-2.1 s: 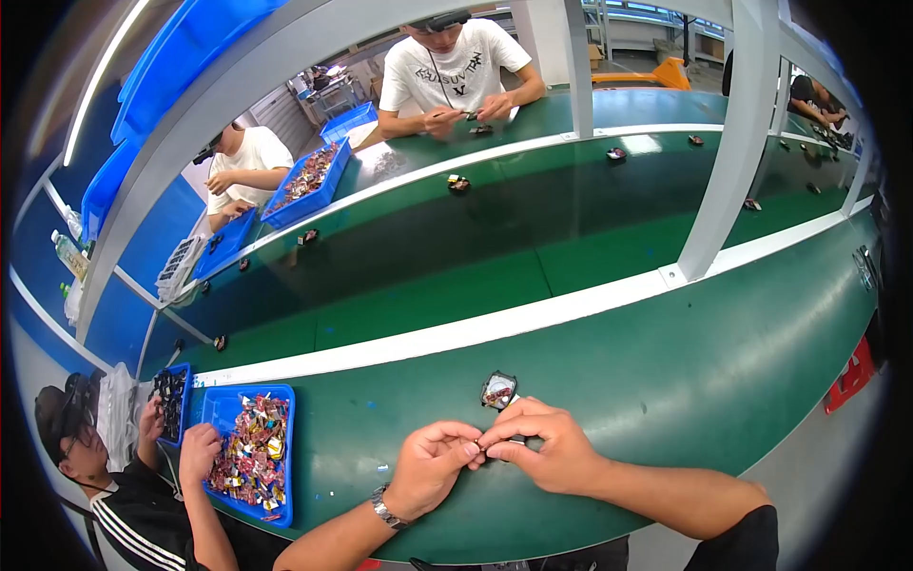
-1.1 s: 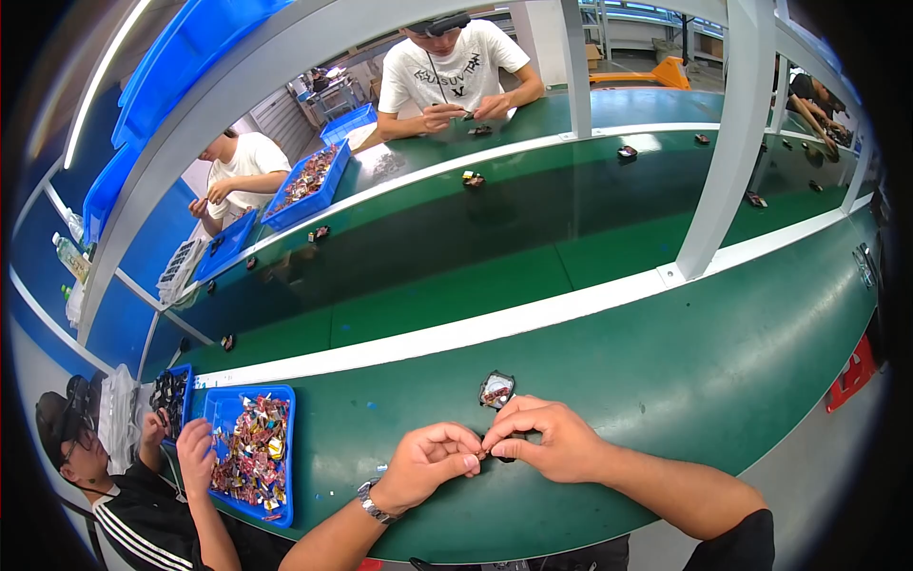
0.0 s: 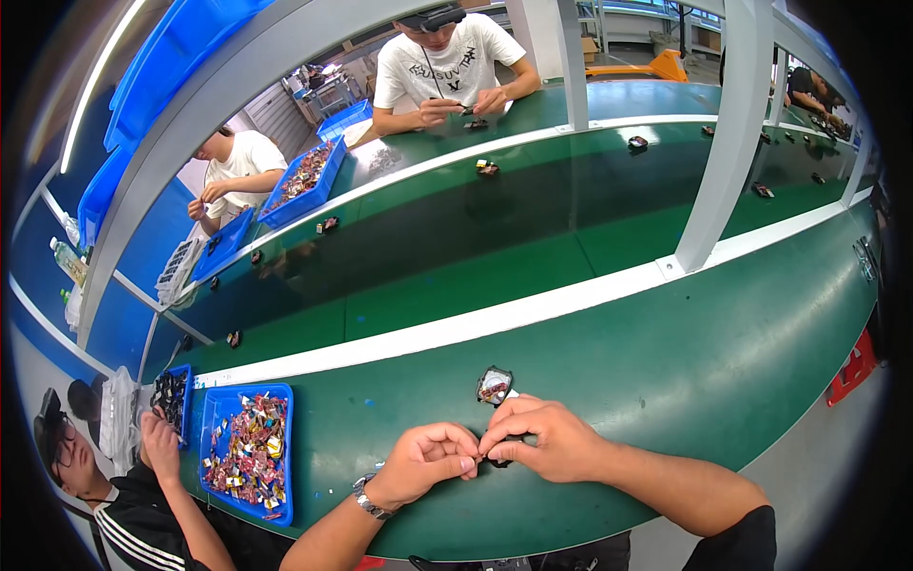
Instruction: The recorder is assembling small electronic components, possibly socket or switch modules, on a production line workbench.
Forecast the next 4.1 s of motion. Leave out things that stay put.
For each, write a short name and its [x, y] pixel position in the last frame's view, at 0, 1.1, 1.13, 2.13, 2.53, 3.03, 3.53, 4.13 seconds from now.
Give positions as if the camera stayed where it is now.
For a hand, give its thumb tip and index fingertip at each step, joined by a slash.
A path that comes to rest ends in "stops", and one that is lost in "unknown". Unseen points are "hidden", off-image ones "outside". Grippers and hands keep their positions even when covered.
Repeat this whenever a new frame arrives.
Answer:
small black electronic module with red circuit board: [498, 453] [506, 462] [506, 462] [497, 432] [498, 431] [491, 423] stops
left hand: [468, 460]/[471, 455] [488, 453]/[481, 435] [489, 456]/[482, 438] [483, 434]/[494, 406] [477, 431]/[485, 409] [474, 428]/[482, 407] [473, 430]/[483, 408] [470, 430]/[476, 410]
right hand: [495, 454]/[485, 451] [511, 462]/[502, 458] [512, 462]/[504, 458] [504, 435]/[498, 428] [499, 441]/[495, 431] [493, 440]/[486, 427] [493, 437]/[486, 427] [485, 440]/[480, 427]

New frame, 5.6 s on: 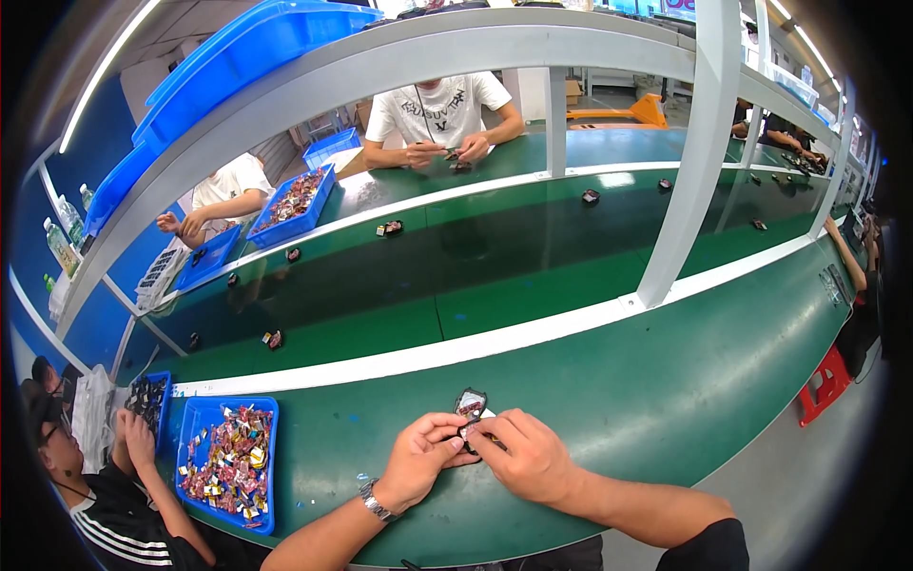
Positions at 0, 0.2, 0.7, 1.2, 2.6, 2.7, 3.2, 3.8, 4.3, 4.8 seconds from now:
small black electronic module with red circuit board: [472, 435] [472, 437] [467, 437] [474, 431] [520, 299] stops
black electronic module with silver plate and yellow battery: [471, 404] [471, 404] [471, 404] [471, 404] [471, 404] [472, 407] [606, 339] [628, 333] stops
small black electronic module with red circuit board: [274, 340] [274, 340] [274, 340] [274, 340] [274, 340] [274, 340] [274, 340] [274, 340] [312, 360] [369, 459]
right hand: [488, 447]/[479, 433] [487, 445]/[478, 434] [487, 447]/[479, 432] [480, 448]/[471, 431] [508, 381]/[512, 353] [478, 422]/[488, 370] [608, 341]/[612, 323] [367, 341]/[384, 311] [368, 350]/[373, 329] [454, 410]/[435, 372]

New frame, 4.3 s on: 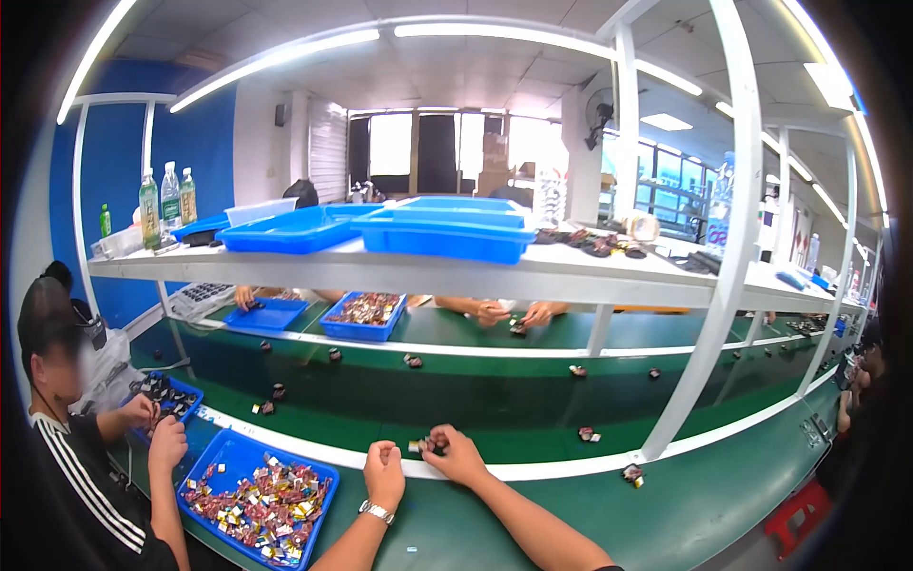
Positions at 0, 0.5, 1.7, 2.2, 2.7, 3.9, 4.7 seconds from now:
small black electronic module with red circuit board: [434, 444] [497, 505] [510, 491] [512, 488] [517, 488] [519, 486] [508, 485]
left hand: [395, 449]/[394, 447] [469, 495]/[481, 487] [478, 511]/[488, 497] [475, 504]/[485, 493] [475, 504]/[484, 492] [474, 503]/[479, 492] [475, 497]/[481, 485]
right hand: [425, 453]/[433, 437] [497, 510]/[491, 479] [490, 517]/[487, 511] [486, 512]/[485, 504] [486, 511]/[485, 501] [486, 511]/[482, 500] [491, 504]/[488, 496]

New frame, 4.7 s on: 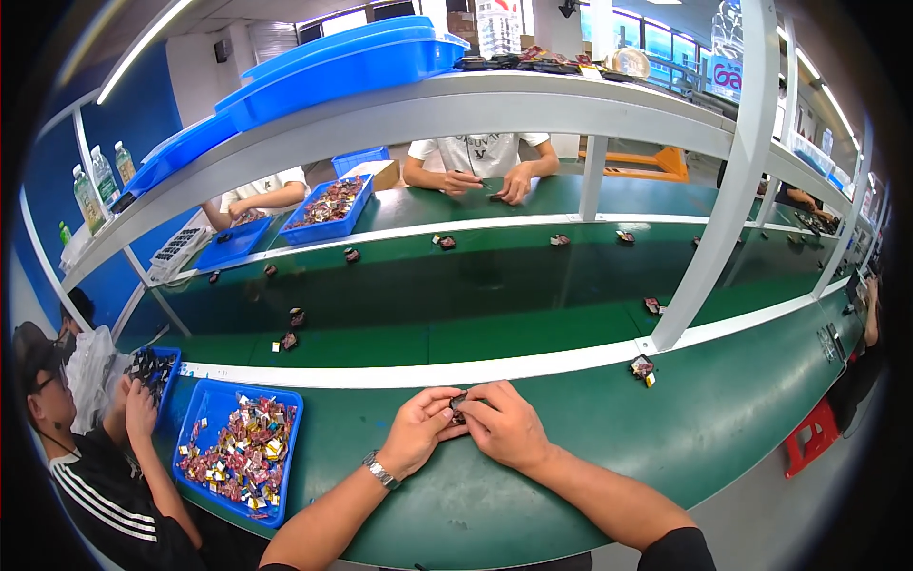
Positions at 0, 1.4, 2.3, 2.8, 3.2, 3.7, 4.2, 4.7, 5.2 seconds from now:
small black electronic module with red circuit board: [459, 411] [449, 414] [499, 335] [509, 346] stops
small black electronic module with red circuit board: [288, 341] [288, 341] [288, 341] [313, 350] [425, 425] [457, 425] [436, 425] [444, 419] [461, 429]
left hand: [452, 409]/[459, 393] [455, 413]/[462, 399] [385, 357]/[361, 342] [332, 345]/[315, 325] [460, 401]/[448, 366] [466, 406]/[463, 389] [459, 408]/[469, 390] [461, 410]/[471, 391] [464, 415]/[474, 395]
right hand: [470, 417]/[463, 408] [473, 417]/[465, 408] [501, 338]/[506, 319] [483, 394]/[483, 373] [473, 387]/[467, 376] [488, 390]/[480, 368] [482, 417]/[472, 410] [476, 419]/[473, 412] [478, 422]/[475, 419]

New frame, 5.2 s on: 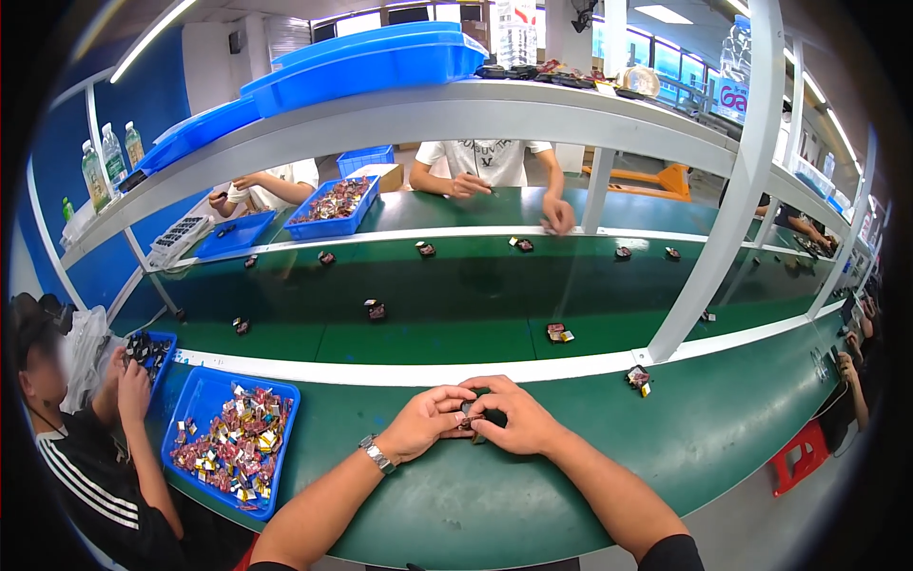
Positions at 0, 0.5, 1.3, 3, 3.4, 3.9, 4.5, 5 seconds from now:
small black electronic module with red circuit board: [478, 414] [473, 406] [480, 402] [462, 404] [462, 405] [463, 406] [460, 392] [515, 355]
left hand: [462, 416]/[473, 397] [459, 406]/[468, 393] [451, 402]/[457, 388] [455, 401]/[465, 388] [457, 402]/[464, 389] [458, 402]/[465, 390] [452, 395]/[456, 376] [445, 387]/[449, 379]
right hand: [476, 423]/[473, 420] [468, 418]/[470, 409] [465, 416]/[462, 403] [476, 413]/[471, 399] [477, 413]/[471, 400] [476, 410]/[472, 398] [464, 404]/[463, 386] [479, 326]/[503, 305]

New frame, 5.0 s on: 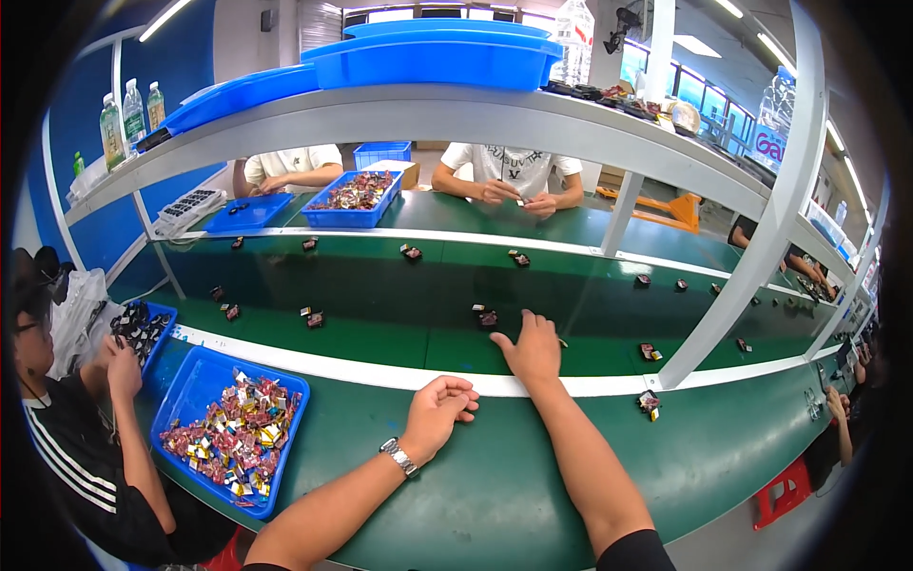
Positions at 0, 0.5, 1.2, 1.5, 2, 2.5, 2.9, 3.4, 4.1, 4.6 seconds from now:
small black electronic module with red circuit board: [549, 372] [592, 343] stops
small black electronic module with red circuit board: [486, 317] [494, 361] [496, 413] [491, 417] [496, 416] [497, 420] [499, 416] [497, 417] [499, 414] [490, 410]
left hand: [464, 395]/[468, 388] [445, 375]/[451, 377] [476, 406]/[487, 395] [473, 411]/[483, 401] [478, 422]/[487, 400] [476, 416]/[481, 402] [471, 411]/[480, 400] [471, 410]/[479, 400] [470, 411]/[477, 398] [471, 408]/[476, 392]
right hand: [499, 336]/[525, 318] [492, 378]/[502, 339] [498, 429]/[499, 412] [489, 433]/[490, 422] [491, 425]/[493, 422] [487, 434]/[486, 424] [486, 424]/[484, 415] [485, 424]/[481, 415] [485, 424]/[482, 411] [490, 420]/[489, 407]

